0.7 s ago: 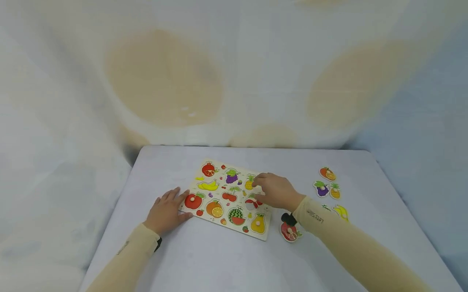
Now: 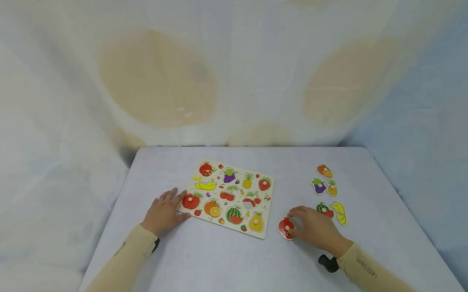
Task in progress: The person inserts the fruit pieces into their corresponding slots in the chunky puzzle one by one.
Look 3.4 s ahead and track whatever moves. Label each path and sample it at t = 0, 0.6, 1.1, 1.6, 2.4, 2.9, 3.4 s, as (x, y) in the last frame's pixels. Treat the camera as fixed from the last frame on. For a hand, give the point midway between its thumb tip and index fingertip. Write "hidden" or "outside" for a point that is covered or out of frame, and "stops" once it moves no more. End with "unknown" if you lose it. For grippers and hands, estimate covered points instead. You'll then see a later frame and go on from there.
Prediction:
red pomegranate puzzle piece: (287, 229) (287, 229) (287, 227) (287, 226) (287, 213) (280, 201) hidden
right hand: (289, 226) (288, 231) (285, 228) (284, 225) (285, 217) (278, 205) unknown

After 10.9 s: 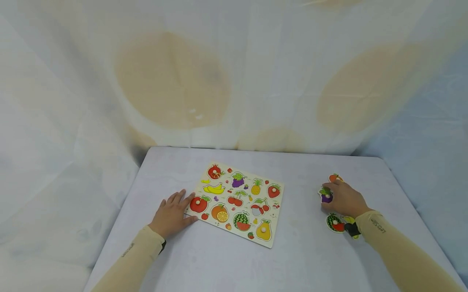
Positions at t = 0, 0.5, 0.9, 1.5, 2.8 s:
purple grape puzzle piece: (326, 195) (324, 196) (323, 197) (323, 197) (252, 178)
right hand: (323, 196) (320, 196) (321, 197) (322, 197) (251, 179)

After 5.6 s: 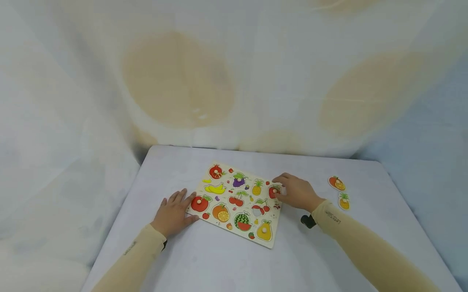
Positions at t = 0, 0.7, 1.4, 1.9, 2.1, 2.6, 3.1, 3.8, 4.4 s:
pineapple puzzle piece: (344, 202) (345, 202) (345, 203) (345, 202) (345, 203) (344, 202) (340, 199) (306, 190) (277, 188)

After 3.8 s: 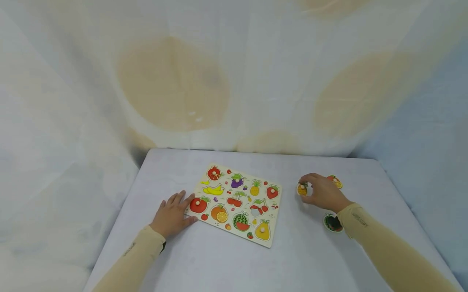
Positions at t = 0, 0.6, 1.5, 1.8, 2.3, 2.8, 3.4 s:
pineapple puzzle piece: (303, 189) (274, 187) (257, 186) stops
right hand: (301, 190) (273, 188) (256, 187) (255, 189) stops

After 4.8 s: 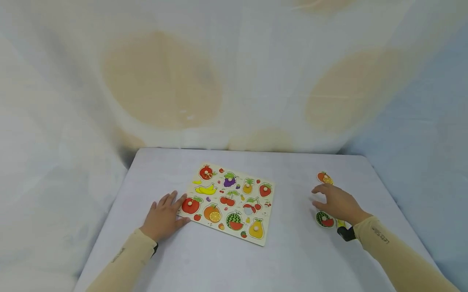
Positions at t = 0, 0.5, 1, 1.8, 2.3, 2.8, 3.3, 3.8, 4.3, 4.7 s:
watermelon puzzle piece: (325, 219) (325, 219) (325, 219) (324, 216) (321, 214) (315, 210) (304, 206) (291, 206) (276, 207) (259, 209)
right hand: (313, 200) (320, 220) (322, 221) (322, 220) (320, 217) (313, 211) (301, 208) (289, 209) (274, 210) (257, 214)

